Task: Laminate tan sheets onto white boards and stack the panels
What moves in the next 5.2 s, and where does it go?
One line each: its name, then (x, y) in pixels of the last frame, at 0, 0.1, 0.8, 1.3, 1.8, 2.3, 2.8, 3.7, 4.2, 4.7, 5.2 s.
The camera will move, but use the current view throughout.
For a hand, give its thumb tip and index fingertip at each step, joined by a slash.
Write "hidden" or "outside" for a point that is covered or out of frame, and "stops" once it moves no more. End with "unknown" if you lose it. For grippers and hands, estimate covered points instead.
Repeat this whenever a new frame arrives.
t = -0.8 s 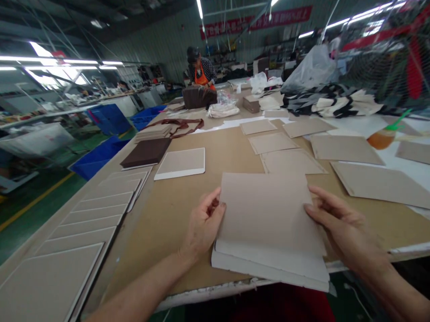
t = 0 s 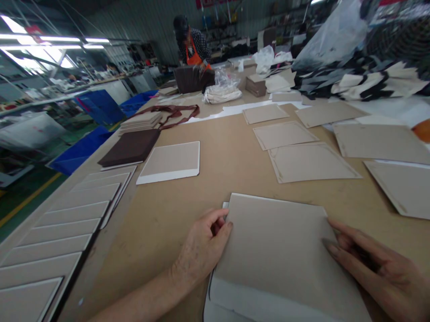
tan sheet: (282, 250) (281, 248) (275, 245) (277, 246) (277, 246) (279, 243) (285, 247) (283, 275) (167, 166) (173, 169) (168, 167)
white board: (275, 306) (275, 306) (275, 306) (275, 306) (275, 306) (275, 306) (275, 306) outside (168, 189) (172, 187) (163, 189)
white board: (232, 217) (232, 217) (232, 217) (232, 217) (232, 217) (232, 217) (232, 217) (232, 217) (232, 217) (232, 217) (270, 262)
left hand: (230, 223)/(233, 216) (230, 222)/(233, 215) (232, 223)/(232, 212) (234, 223)/(232, 212) (233, 223)/(234, 214) (254, 259)/(258, 237) outside/(258, 255) (200, 277)/(206, 236) (140, 165)/(143, 165) (154, 165)/(148, 161) (237, 245)/(232, 214)
right hand: (330, 245)/(328, 225) (329, 244)/(327, 225) (328, 237)/(320, 222) (329, 238)/(318, 228) (326, 239)/(320, 226) (310, 265)/(280, 244) (341, 228)/(327, 223) unknown

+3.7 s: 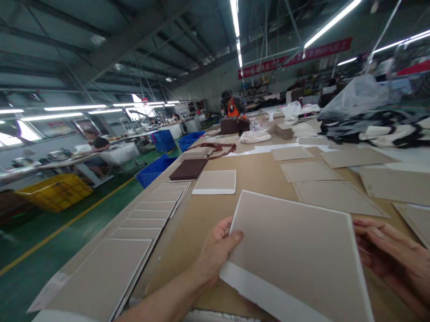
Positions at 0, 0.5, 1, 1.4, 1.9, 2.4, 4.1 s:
tan sheet: (296, 255) (214, 183) stops
white board: (275, 298) (212, 200) stops
tan sheet: (336, 197) (336, 197) (336, 197) (336, 197) (330, 194) (318, 212) (289, 148)
white board: (283, 248) (283, 248) (283, 248) (299, 272) outside stops
left hand: (245, 231)/(245, 221) (200, 179)/(200, 180) (206, 181)/(202, 178) (264, 245)/(260, 223) (263, 254)/(261, 231) (283, 220)/(287, 216) (274, 166)/(278, 176)

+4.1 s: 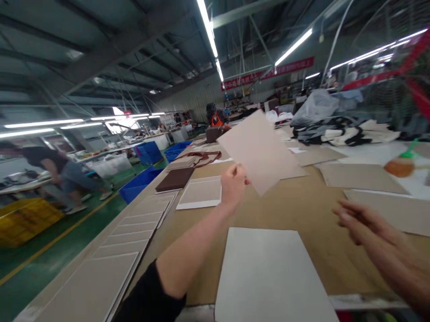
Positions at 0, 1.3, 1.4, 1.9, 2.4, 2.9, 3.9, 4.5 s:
tan sheet: (259, 152) (275, 267) (269, 274) (269, 269) (268, 265) (267, 265) stops
left hand: (245, 168)/(250, 176) (230, 253)/(228, 243) (229, 258)/(229, 252) (229, 252)/(230, 244) (231, 248)/(232, 243) (231, 250)/(232, 246) (231, 250)/(229, 249) (231, 251)/(228, 249)

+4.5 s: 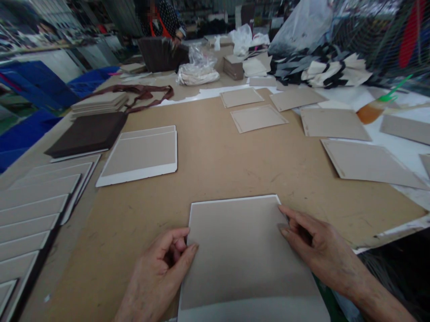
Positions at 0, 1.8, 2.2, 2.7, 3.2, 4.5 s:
tan sheet: (240, 250) (191, 217) (136, 158) (139, 165) stops
white board: (249, 310) (210, 266) (145, 179) (137, 189) stops
brown-backed white board: (88, 133) (88, 133) (88, 133) (88, 133) (92, 134) outside
stack of brown-backed white boards: (78, 154) (78, 154) (78, 154) (78, 154) (86, 150) outside
left hand: (194, 243)/(190, 235) (96, 285)/(132, 230) (102, 188)/(122, 167) (90, 172)/(98, 154) (101, 151)/(98, 141) unknown
right hand: (284, 225)/(275, 210) (254, 209)/(214, 213) (182, 159)/(163, 160) (184, 166)/(167, 161) (180, 167)/(171, 166) (178, 164)/(173, 158)

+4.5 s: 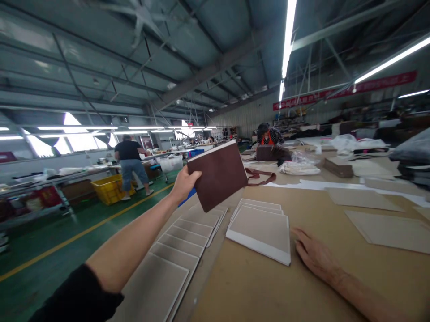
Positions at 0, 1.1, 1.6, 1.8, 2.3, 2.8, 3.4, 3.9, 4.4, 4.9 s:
brown-backed white board: (218, 176) outside outside outside hidden outside outside outside outside outside
stack of brown-backed white boards: (218, 179) outside outside outside outside outside outside (402, 321) stops
left hand: (203, 175)/(202, 169) outside/(327, 308) (326, 312)/(322, 302) (321, 297)/(318, 305) (331, 319)/(325, 318) outside/(332, 321) (336, 308)/(311, 271) (347, 311)/(335, 292) (336, 289)/(323, 269) (371, 273)/(370, 260)

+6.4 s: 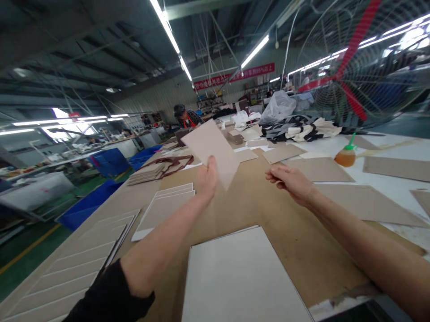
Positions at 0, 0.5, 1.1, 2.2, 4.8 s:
tan sheet: (212, 152) (208, 197) (240, 271) (235, 292) (223, 266)
left hand: (214, 159)/(218, 163) (206, 209)/(210, 205) (188, 280)/(188, 258) (189, 288)/(191, 288) (187, 290)/(190, 280)
right hand: (270, 170)/(267, 175) (245, 196)/(249, 193) (281, 252)/(279, 230) (273, 259)/(274, 244) unknown

